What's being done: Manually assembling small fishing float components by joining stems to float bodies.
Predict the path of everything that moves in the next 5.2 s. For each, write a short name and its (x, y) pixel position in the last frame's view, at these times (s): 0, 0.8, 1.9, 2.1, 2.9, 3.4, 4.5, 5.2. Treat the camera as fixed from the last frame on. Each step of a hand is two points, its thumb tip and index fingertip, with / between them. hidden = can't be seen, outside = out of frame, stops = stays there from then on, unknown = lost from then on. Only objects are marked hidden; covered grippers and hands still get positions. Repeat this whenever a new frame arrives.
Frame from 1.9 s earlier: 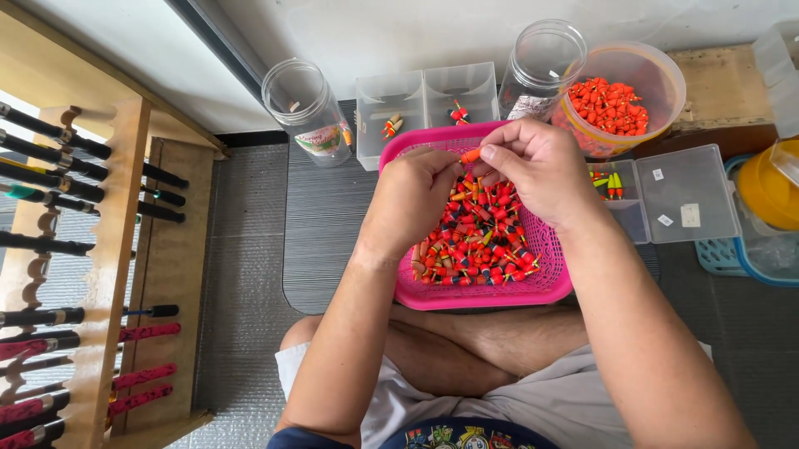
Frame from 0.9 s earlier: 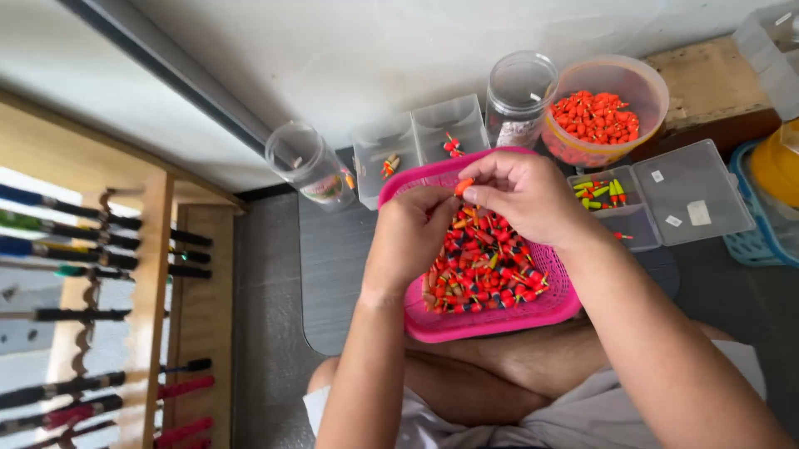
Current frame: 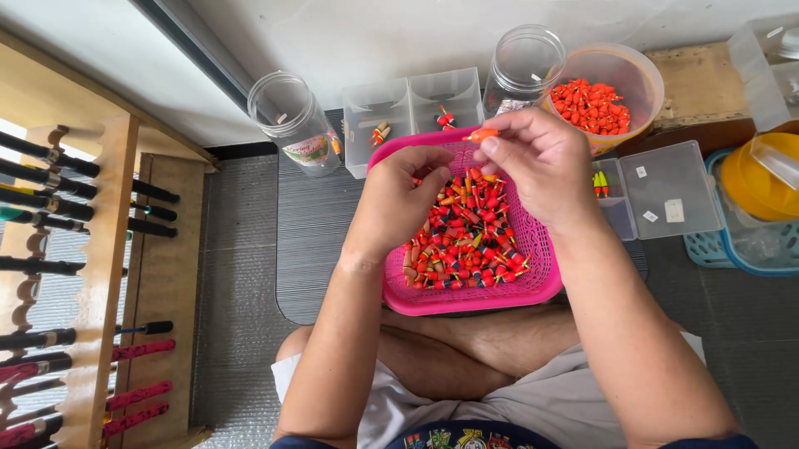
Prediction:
yellow-orange float with black tip: hidden hidden (448, 158) (453, 153) (459, 156) (419, 123) (271, 111) hidden
left hand: (439, 177)/(449, 162) (430, 174)/(448, 164) (429, 172)/(435, 158) (432, 169)/(436, 157) (438, 170)/(441, 159) (404, 142)/(408, 135) (266, 122)/(261, 121) (427, 169)/(441, 160)
right hand: (484, 142)/(487, 123) (474, 164)/(466, 156) (461, 159)/(456, 153) (479, 140)/(472, 141) (482, 143)/(476, 150) (502, 149)/(502, 105) (481, 207)/(467, 199) (466, 205)/(469, 210)

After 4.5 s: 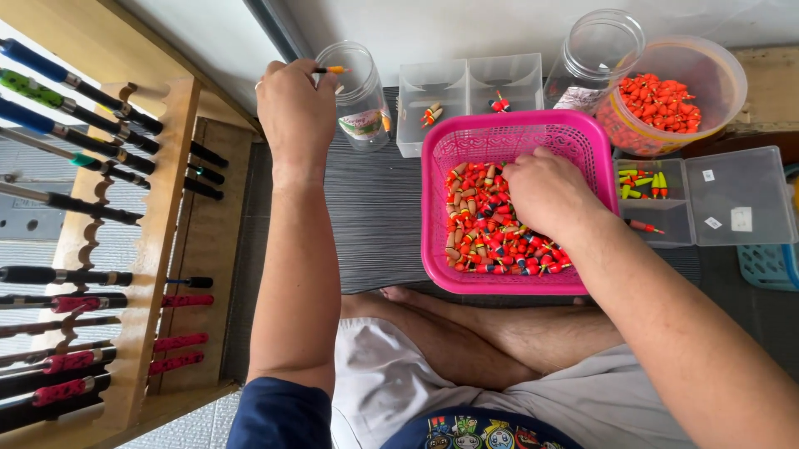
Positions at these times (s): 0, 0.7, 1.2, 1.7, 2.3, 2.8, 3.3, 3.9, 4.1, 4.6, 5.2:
yellow-orange float with black tip: hidden hidden (501, 155) (515, 145) (529, 133) (525, 127) (522, 126) (516, 131) (498, 98) (338, 67) hidden
left hand: (329, 80)/(323, 80) (486, 142)/(502, 134) (481, 135)/(494, 124) (489, 138)/(496, 132) (493, 133)/(496, 132) (489, 126)/(492, 131) (489, 122)/(488, 128) (491, 135)/(486, 134) (475, 113)/(469, 114) (316, 74)/(315, 85) (496, 132)/(505, 127)
right hand: (532, 191)/(517, 182) (515, 188)/(517, 194) (513, 170)/(506, 159) (511, 156)/(511, 141) (526, 141)/(531, 120) (530, 133)/(534, 117) (548, 123)/(548, 113) (539, 132)/(541, 123) (552, 114)/(552, 101) (567, 153)/(546, 105) (540, 163)/(538, 168)

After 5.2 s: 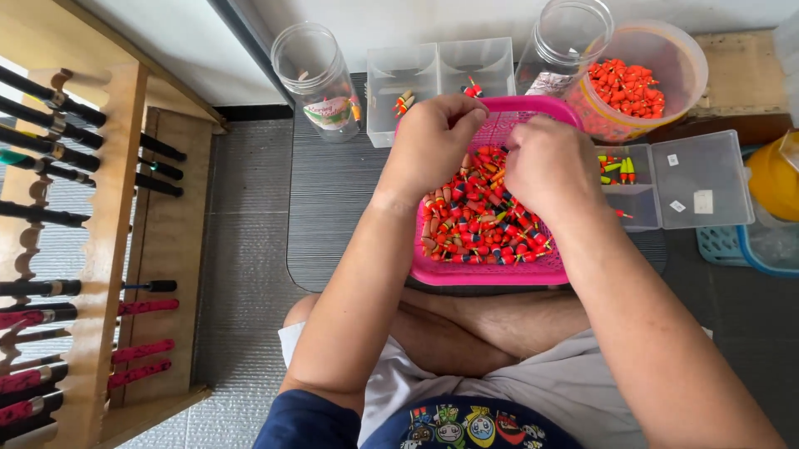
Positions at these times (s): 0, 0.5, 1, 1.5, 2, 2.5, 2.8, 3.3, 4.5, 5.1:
yellow-orange float with black tip: hidden hidden hidden (483, 157) (495, 129) (488, 123) (484, 119) (486, 112) hidden hidden
left hand: (475, 120)/(484, 115) (466, 121)/(475, 115) (470, 119)/(480, 113) (461, 108)/(472, 104) (477, 121)/(483, 113) (474, 116)/(475, 113) (462, 110)/(463, 109) (466, 106)/(463, 104) (448, 66)/(444, 63) (468, 116)/(477, 120)
right hand: (520, 152)/(518, 157) (507, 152)/(513, 165) (515, 170)/(519, 177) (485, 181)/(486, 162) (498, 143)/(494, 119) (499, 138)/(496, 116) (506, 127)/(508, 104) (511, 114)/(515, 97) (539, 140)/(516, 88) (491, 180)/(485, 174)

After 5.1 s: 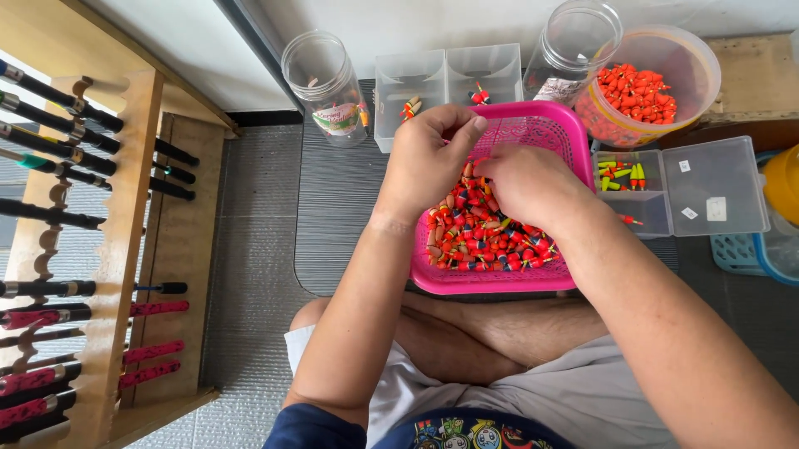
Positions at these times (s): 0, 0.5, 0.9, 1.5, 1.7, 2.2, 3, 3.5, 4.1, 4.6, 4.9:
yellow-orange float with black tip: hidden hidden hidden (490, 136) (492, 133) (491, 137) (487, 139) (481, 136) (472, 125) (295, 59) hidden
left hand: (473, 124)/(482, 127) (471, 126)/(480, 133) (469, 121)/(476, 122) (479, 139)/(478, 120) (473, 132)/(477, 122) (465, 121)/(477, 124) (472, 128)/(474, 115) (466, 120)/(465, 114) (454, 113)/(452, 109) (275, 52)/(275, 49) (304, 62)/(305, 59)
right hand: (496, 187)/(490, 180) (492, 196)/(485, 194) (485, 161)/(490, 149) (489, 151)/(493, 139) (491, 148)/(499, 135) (494, 150)/(496, 138) (493, 154)/(492, 147) (497, 154)/(492, 159) (546, 144)/(519, 94) (537, 130)/(521, 102) (538, 131)/(520, 100)

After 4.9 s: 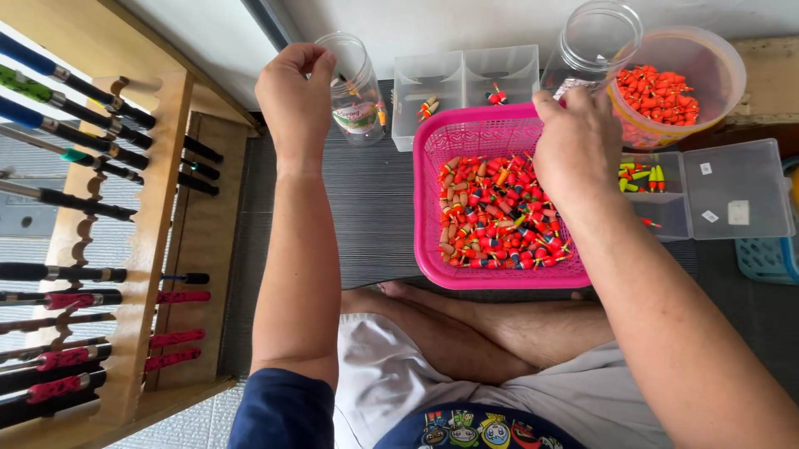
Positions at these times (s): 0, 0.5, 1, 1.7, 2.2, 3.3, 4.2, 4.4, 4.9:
yellow-orange float with black tip: (502, 177) (502, 177) (491, 167) (499, 117) (504, 129) (492, 122) (471, 101) (404, 70) hidden
left hand: (327, 58)/(327, 56) (491, 141)/(495, 140) (469, 120)/(472, 121) (480, 123)/(486, 117) (490, 131)/(494, 123) (475, 114)/(468, 102) (451, 96)/(442, 84) (384, 69)/(374, 57) (351, 52)/(349, 47)
right hand: (555, 127)/(537, 96) (517, 150)/(515, 147) (508, 160)/(516, 172) (517, 134)/(512, 115) (527, 135)/(517, 134) (510, 139)/(501, 147) (528, 135)/(515, 97) (536, 137)/(518, 98) (530, 145)/(514, 104)

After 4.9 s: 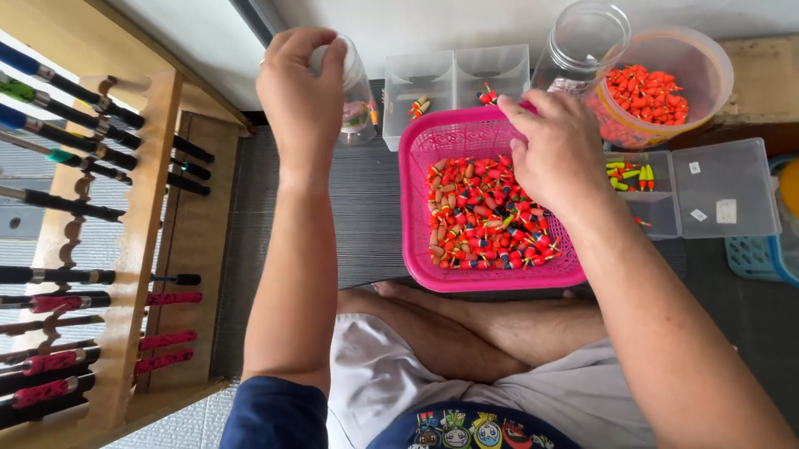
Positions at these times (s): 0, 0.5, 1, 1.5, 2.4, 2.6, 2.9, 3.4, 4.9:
left hand: (336, 45)/(334, 39) (462, 107)/(470, 107) (462, 107)/(470, 110) (383, 86)/(397, 80) (479, 112)/(483, 108) (483, 108)/(487, 107) (482, 107)/(484, 102) (483, 112)/(478, 97) (483, 114)/(474, 77)
right hand: (520, 142)/(504, 100) (505, 155)/(498, 140) (486, 212)/(493, 209) (492, 213)/(498, 203) (495, 143)/(496, 121) (507, 140)/(506, 124) (517, 130)/(516, 119) (513, 121)/(508, 122) (500, 137)/(492, 144)

